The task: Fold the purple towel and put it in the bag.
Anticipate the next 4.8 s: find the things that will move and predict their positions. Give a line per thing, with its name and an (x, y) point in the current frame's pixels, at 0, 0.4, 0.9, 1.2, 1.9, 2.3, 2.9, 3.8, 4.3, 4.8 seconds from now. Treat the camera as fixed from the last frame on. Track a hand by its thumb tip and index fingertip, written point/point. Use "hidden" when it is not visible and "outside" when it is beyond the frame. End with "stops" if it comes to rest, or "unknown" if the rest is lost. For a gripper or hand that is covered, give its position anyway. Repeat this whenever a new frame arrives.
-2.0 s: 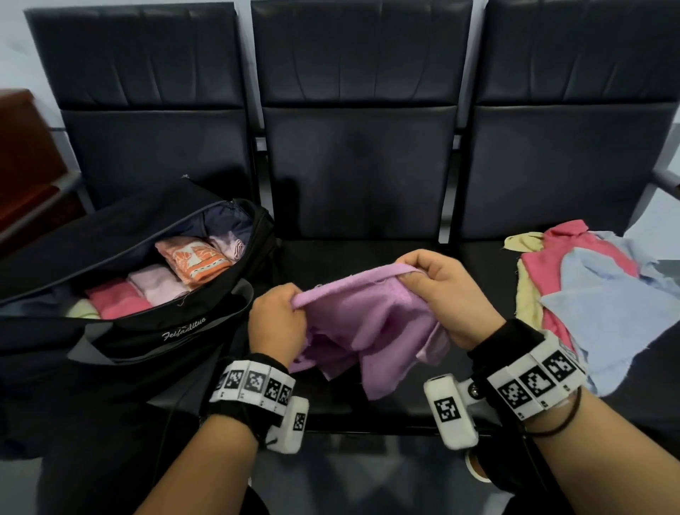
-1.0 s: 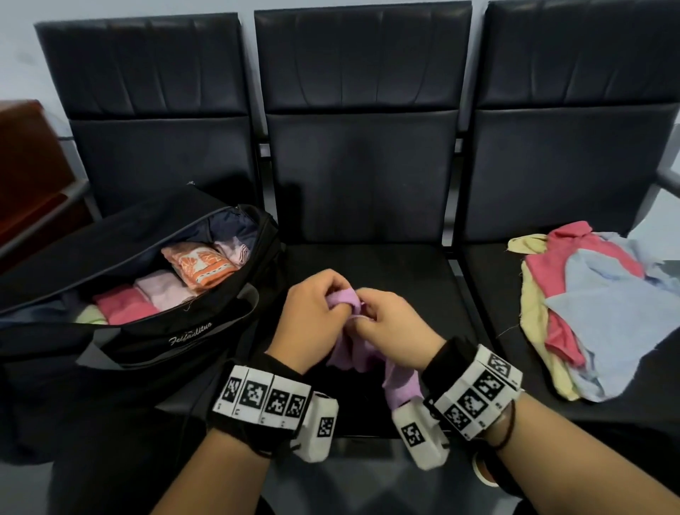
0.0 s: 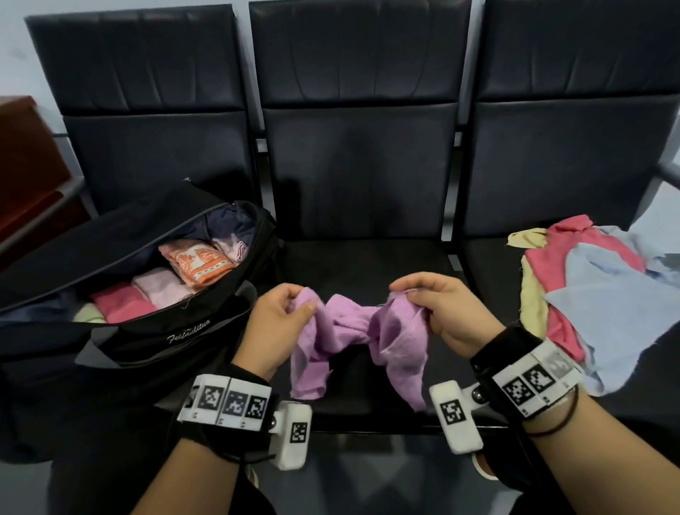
purple towel: (359, 331) (373, 351) (360, 351) (333, 335) (322, 298) (346, 292) (351, 297) (367, 308) (359, 249) (363, 364)
left hand: (310, 304)/(311, 295) (363, 343)/(376, 338) (327, 319)/(323, 323) (290, 289)/(284, 288) (201, 250)/(204, 243) (203, 242)/(206, 235) (206, 253)/(214, 246) (235, 217)/(244, 206) (233, 251)/(239, 246) (261, 340)/(267, 333)
right hand: (410, 299)/(391, 291) (397, 300)/(378, 299) (398, 328)/(389, 325) (380, 370)/(389, 361) (435, 253)/(439, 254) (451, 227)/(457, 227) (480, 210)/(484, 211) (482, 179)/(482, 167) (487, 241)/(484, 235) (463, 322)/(464, 321)

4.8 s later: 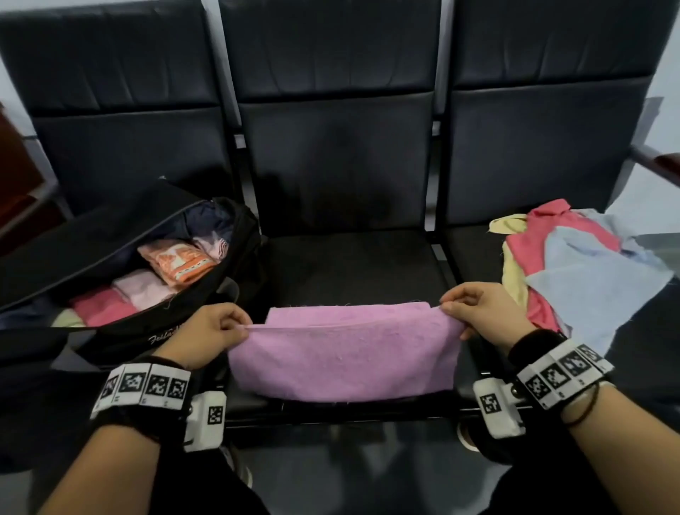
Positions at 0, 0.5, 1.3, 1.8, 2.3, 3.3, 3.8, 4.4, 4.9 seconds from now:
purple towel: (346, 354) (355, 336) (369, 343) (316, 357) (319, 343) (322, 338) (333, 340) (343, 359) (345, 362)
left hand: (244, 336)/(249, 328) (266, 293)/(269, 282) (282, 357)/(294, 360) (289, 337)/(293, 332) (290, 350)/(298, 309) (310, 363)/(317, 357) (301, 364)/(301, 357) (305, 345)/(301, 348) (305, 352)/(299, 346)
right hand: (443, 307)/(443, 306) (440, 284)/(439, 281) (443, 304)/(449, 313) (305, 326)/(308, 329) (350, 360)/(334, 349) (350, 394)/(335, 359) (371, 346)/(360, 333) (371, 342)/(377, 320) (370, 348)/(377, 344)

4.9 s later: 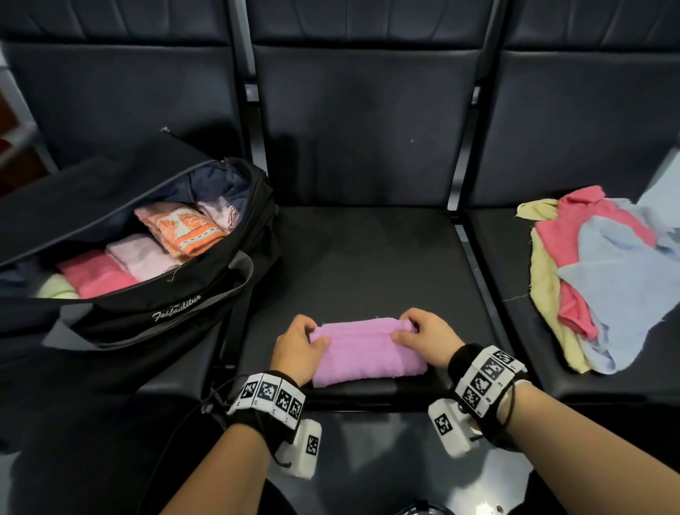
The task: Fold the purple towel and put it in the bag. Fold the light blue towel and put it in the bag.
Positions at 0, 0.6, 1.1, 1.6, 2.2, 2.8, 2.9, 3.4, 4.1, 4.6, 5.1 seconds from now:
purple towel: (367, 350) (345, 344) (228, 280) (138, 256) (144, 255) (134, 251) stops
light blue towel: (623, 271) (623, 271) (623, 271) (623, 271) (623, 271) (623, 271) (623, 271) (663, 264) outside (574, 272) (478, 305)
left hand: (323, 337)/(317, 330) (354, 339)/(353, 317) (208, 260)/(214, 261) (111, 249)/(104, 240) (140, 264)/(133, 260) (323, 221)/(333, 210) (398, 232)/(410, 224) (526, 282)/(540, 278) (504, 233)/(515, 238) (335, 243)/(359, 232) (301, 297)/(323, 291)
right hand: (394, 336)/(402, 332) (347, 314)/(337, 275) (256, 288)/(254, 255) (148, 240)/(143, 231) (187, 284)/(173, 260) (386, 254)/(374, 246) (464, 254)/(452, 244) (579, 300)/(580, 288) (515, 269)/(511, 271) (458, 283)/(456, 251) (324, 357)/(320, 314)

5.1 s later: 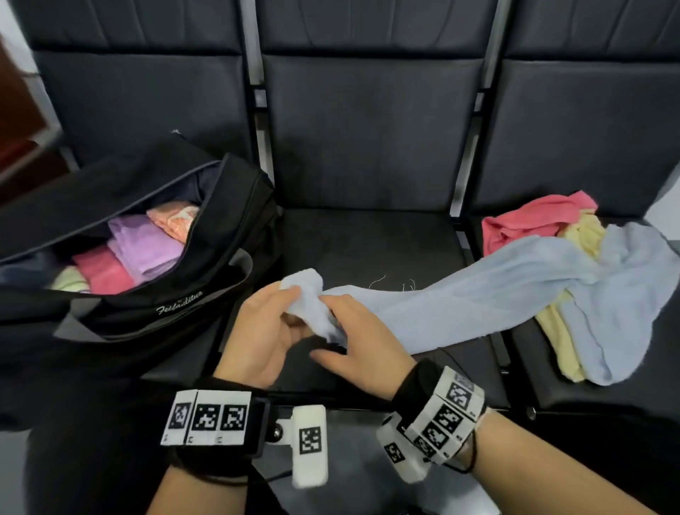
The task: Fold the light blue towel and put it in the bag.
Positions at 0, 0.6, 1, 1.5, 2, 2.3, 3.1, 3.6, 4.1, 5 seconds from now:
light blue towel: (457, 303) (465, 296) (470, 291) (364, 303) (389, 319) (365, 317) (333, 302) (342, 327) (342, 334) (326, 322)
left hand: (293, 292)/(313, 287) (309, 295)/(328, 277) (315, 277)/(328, 275) (190, 260)/(206, 250) (388, 320)/(395, 307) (361, 296)/(364, 300) (284, 224)/(291, 225) (321, 289)/(335, 274) (351, 298)/(359, 288) (276, 249)/(292, 234)
right hand: (312, 350)/(311, 309) (359, 292)/(348, 291) (399, 287)/(388, 288) (465, 276)/(461, 263) (389, 311)/(386, 311) (397, 322)/(405, 324) (442, 287)/(431, 266) (393, 328)/(376, 322) (354, 305)/(359, 308) (401, 353)/(414, 348)

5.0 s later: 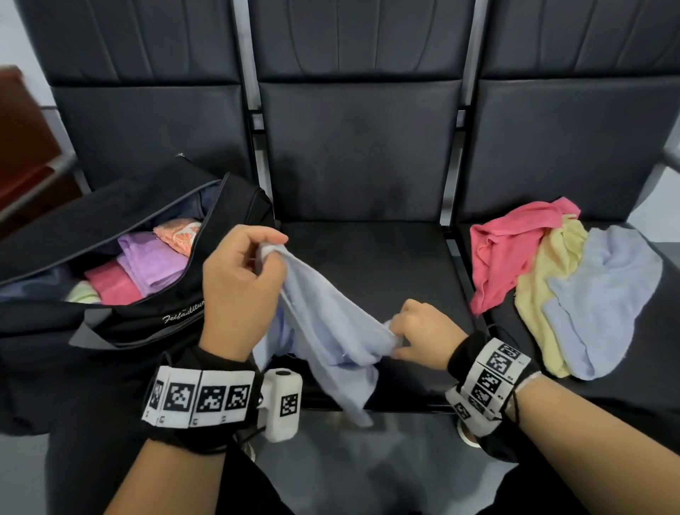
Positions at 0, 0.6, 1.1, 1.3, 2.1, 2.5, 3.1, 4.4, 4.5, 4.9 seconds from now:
light blue towel: (324, 329) (320, 275) (331, 274) (344, 281) (358, 270) (360, 352) (364, 335) (327, 339) (326, 339) (335, 337)
left hand: (269, 255)/(282, 242) (162, 197)/(176, 178) (144, 183)/(163, 165) (157, 180)/(175, 164) (230, 256)/(242, 254) (252, 337)/(261, 334) (276, 289)/(283, 280) (288, 326)/(291, 314) (295, 330)/(292, 314) (311, 342)/(319, 323)
right hand: (390, 352)/(403, 348) (449, 224)/(449, 226) (502, 183)/(498, 185) (510, 165)/(510, 154) (488, 255)/(484, 243) (469, 314)/(465, 309) (453, 289)/(454, 281) (319, 328)/(318, 308) (330, 333)/(327, 315) (359, 353)/(352, 337)

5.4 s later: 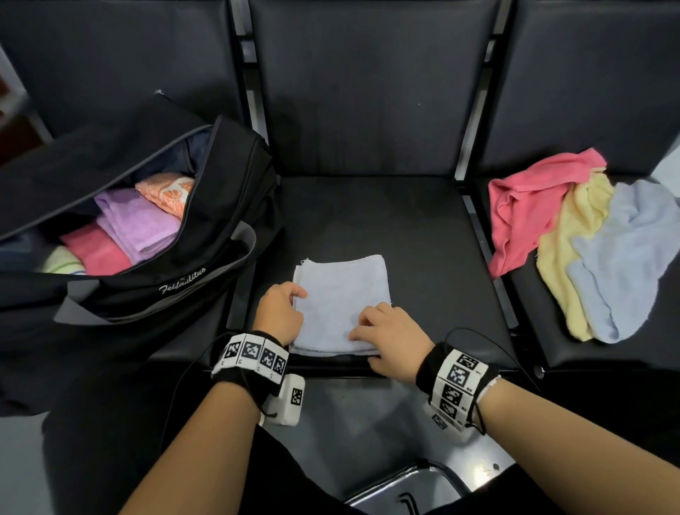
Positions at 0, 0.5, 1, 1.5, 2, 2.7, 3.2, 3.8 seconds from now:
light blue towel: (340, 303) (341, 295) (344, 291) (357, 302) (360, 307) (358, 290) (217, 234) (74, 232)
left hand: (288, 316)/(305, 298) (340, 333)/(341, 316) (316, 316)/(325, 314) (318, 298)/(310, 303) (321, 292)/(312, 291) (368, 297)/(366, 271) (205, 221)/(210, 214) (60, 237)/(69, 232)
right hand: (373, 352)/(352, 337) (378, 318)/(365, 313) (385, 319)/(374, 311) (395, 288)/(396, 277) (390, 292)/(395, 292) (362, 263)/(355, 244) (235, 230)/(237, 205) (84, 224)/(81, 211)

